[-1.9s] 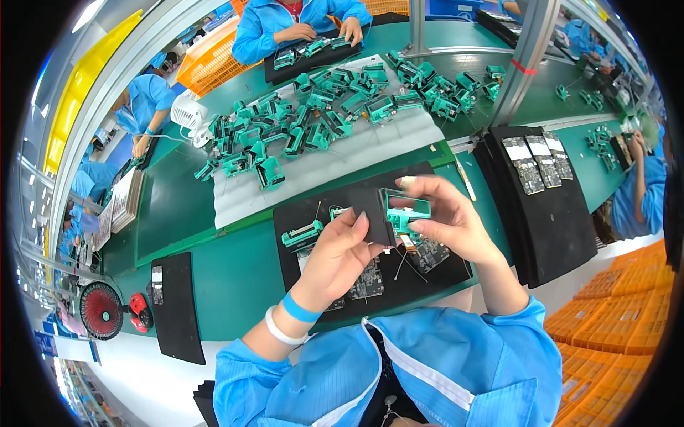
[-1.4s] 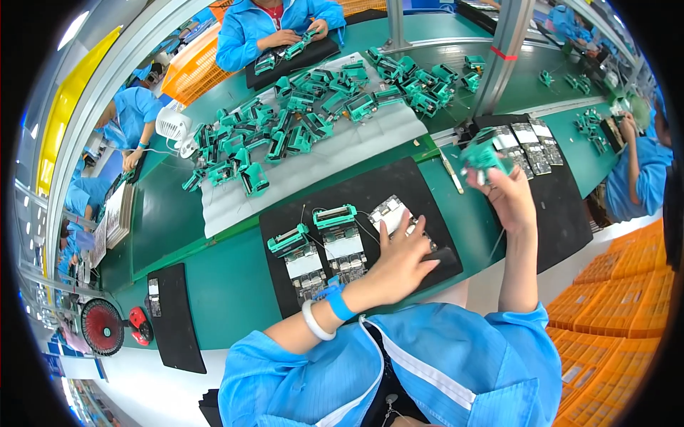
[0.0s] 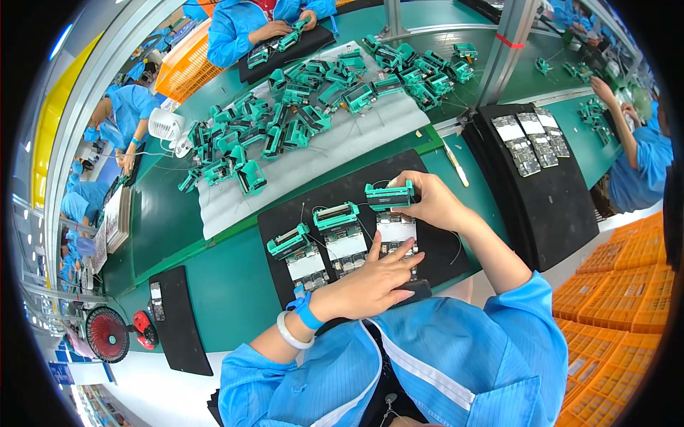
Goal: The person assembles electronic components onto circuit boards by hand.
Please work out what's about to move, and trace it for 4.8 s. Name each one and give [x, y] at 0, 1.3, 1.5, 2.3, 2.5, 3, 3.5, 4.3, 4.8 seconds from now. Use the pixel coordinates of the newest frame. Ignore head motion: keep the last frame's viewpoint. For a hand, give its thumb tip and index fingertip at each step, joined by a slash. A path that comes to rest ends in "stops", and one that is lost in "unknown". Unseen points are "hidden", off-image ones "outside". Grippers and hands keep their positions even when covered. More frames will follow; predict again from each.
small black square pad: [415, 290] [409, 235] [408, 234] [412, 234] [409, 245] [324, 205] [345, 225] [390, 221] [332, 242]
green plastic module with wire: [391, 195] [390, 200] [391, 200] [392, 200] [393, 195] [383, 170] [369, 178] stops
circuit board with white label: [398, 241] [402, 256] stops
left hand: [410, 294]/[395, 291] [394, 247]/[398, 230] [395, 244]/[398, 231] [397, 246]/[399, 237] [385, 257]/[387, 249] [318, 211]/[312, 208] [335, 235]/[333, 225] [379, 234]/[379, 225] [322, 255]/[318, 246]
right hand: [394, 210]/[394, 193] [396, 215]/[399, 198] [396, 214]/[400, 198] [396, 213]/[401, 198] [398, 210]/[397, 180] [382, 174]/[388, 157] [370, 175]/[367, 162] [373, 183]/[377, 168] [386, 159]/[387, 149]

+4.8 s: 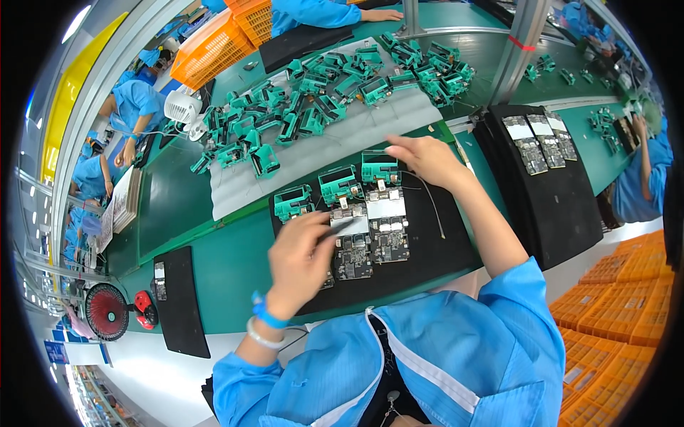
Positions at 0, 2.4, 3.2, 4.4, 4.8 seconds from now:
small black square pad: [338, 227] hidden [216, 249] [349, 283] [351, 288]
black foam mat: [376, 237] [170, 202] stops
black foam mat: [550, 184] [550, 184] [524, 195] [370, 227] [370, 227]
circuit board with white label: [526, 144] [526, 144] [483, 169] [354, 285] [331, 273]
circuit board with white label: [546, 141] [546, 141] [516, 143] [343, 236] [351, 235]
circuit board with white label: [562, 137] [562, 137] [537, 119] [361, 203] [398, 219]
left hand: [327, 240]/[324, 230] [159, 218]/[160, 216] [203, 256]/[212, 230] [346, 281]/[338, 280] [347, 287]/[337, 284]
right hand: [394, 150]/[395, 142] [588, 165]/[591, 162] [573, 138]/[563, 142] [365, 217]/[367, 179] [444, 166]/[457, 153]

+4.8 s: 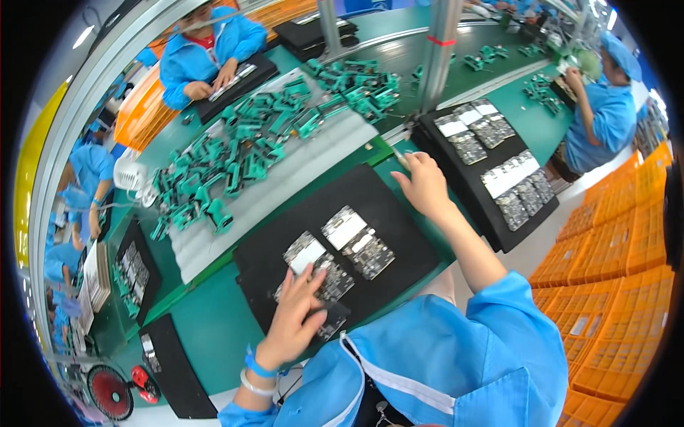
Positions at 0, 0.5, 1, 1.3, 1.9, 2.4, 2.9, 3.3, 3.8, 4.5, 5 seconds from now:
small black square pad: [332, 317] [334, 315] [358, 271] [352, 272] [332, 283] [321, 295] [321, 296] [293, 330] [300, 335] [272, 334] hidden
circuit board with white label: [310, 307] [291, 307] [291, 307] [291, 307] [291, 307] [291, 307] [291, 307] [291, 305] [287, 303] [289, 309] [289, 309]
metal tweezers: [402, 159] [379, 180] hidden hidden hidden hidden hidden hidden hidden [380, 173] [384, 186]
left hand: [327, 317]/[318, 316] [328, 318]/[323, 315] [356, 275]/[346, 272] [349, 271]/[347, 242] [329, 287]/[321, 280] [316, 297]/[310, 289] [317, 295]/[309, 292] [290, 331]/[281, 332] [297, 338]/[291, 333] [266, 336]/[275, 337] outside
right hand: [392, 178]/[402, 162] [392, 191]/[387, 174] [365, 240]/[351, 222] [365, 242]/[351, 225] [356, 251]/[339, 232] [326, 269]/[312, 247] [328, 265]/[312, 250] [313, 298]/[294, 282] [306, 308]/[289, 288] [401, 174]/[403, 165] [378, 90]/[371, 75]

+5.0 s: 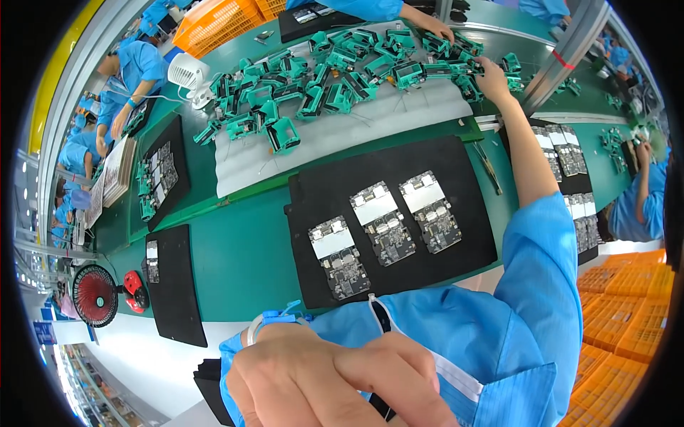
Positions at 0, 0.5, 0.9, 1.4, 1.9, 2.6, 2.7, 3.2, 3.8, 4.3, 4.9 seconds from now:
small black square pad: hidden hidden hidden [269, 406] [246, 346] [299, 201] [279, 209] [304, 237] [328, 263] [334, 252] [339, 246]
green plastic module with wire: hidden hidden hidden hidden [354, 100] [315, 184] [309, 188] [311, 207] [315, 210] stops
green plastic module with wire: hidden hidden hidden hidden [383, 112] [325, 128] [316, 130] stops
left hand: outside outside outside [253, 396]/[285, 404] [222, 343]/[260, 347] [277, 203]/[295, 186] [264, 212]/[281, 194] [349, 297]/[339, 292] [320, 277]/[318, 264] [326, 269]/[325, 253] [331, 265]/[330, 248]
right hand: [473, 73]/[471, 56] [464, 83]/[448, 59] [467, 86]/[448, 62] [475, 72]/[466, 60] [380, 89]/[354, 83] [328, 181]/[283, 142] [327, 191]/[302, 130] [325, 214]/[319, 196] [326, 219]/[322, 204] [325, 220]/[322, 205] [321, 222]/[318, 204]

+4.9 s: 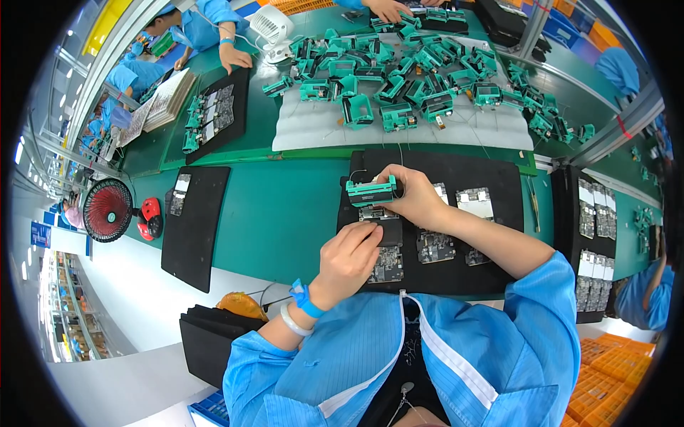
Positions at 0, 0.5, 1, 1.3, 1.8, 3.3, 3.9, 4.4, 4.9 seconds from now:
small black square pad: [388, 232] [389, 228] [394, 229] [391, 227] [367, 172] [420, 278] [434, 246] [434, 222] [435, 224]
green plastic module with wire: [398, 117] [398, 117] [398, 117] [394, 118] [398, 139] [426, 183] [423, 185] stops
left hand: [374, 248]/[380, 230] [376, 243]/[382, 226] [378, 240]/[384, 228] [378, 240]/[383, 228] [357, 177]/[356, 162] [415, 281]/[410, 271] [419, 263]/[427, 247] [417, 232]/[425, 218] [421, 231]/[425, 219]
right hand: [375, 204]/[378, 186] [378, 206]/[381, 192] [378, 208]/[379, 191] [390, 119]/[390, 111] [422, 143]/[421, 129] [421, 200]/[431, 183] stops

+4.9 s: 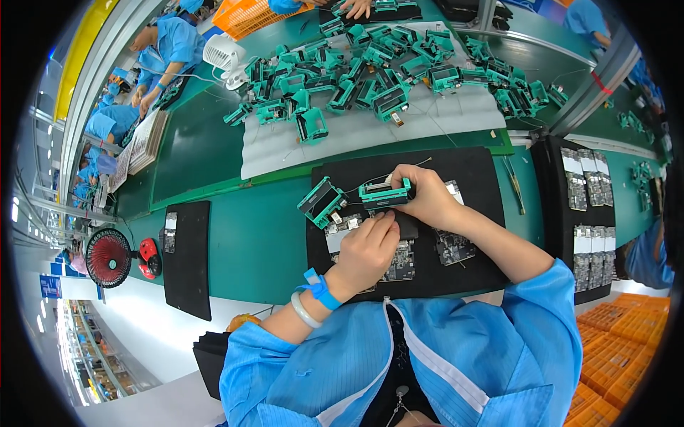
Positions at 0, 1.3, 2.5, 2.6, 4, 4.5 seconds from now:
circuit board with white label: [453, 228] [457, 201] [448, 221] [447, 221] [446, 224] [437, 228]
green plastic module with wire: [386, 192] [380, 176] stops
green plastic module with wire: [390, 102] [416, 100] [488, 167] [485, 169] [473, 181] [456, 179]
left hand: [391, 236]/[393, 224] [478, 265]/[478, 244] [448, 274]/[452, 256] [448, 274]/[452, 257] [445, 281]/[452, 260] [437, 278]/[445, 260]
right hand: [389, 204]/[396, 188] [429, 110]/[422, 89] [484, 179]/[488, 161] [482, 180]/[487, 164] [468, 194]/[479, 182] [446, 193]/[458, 177]

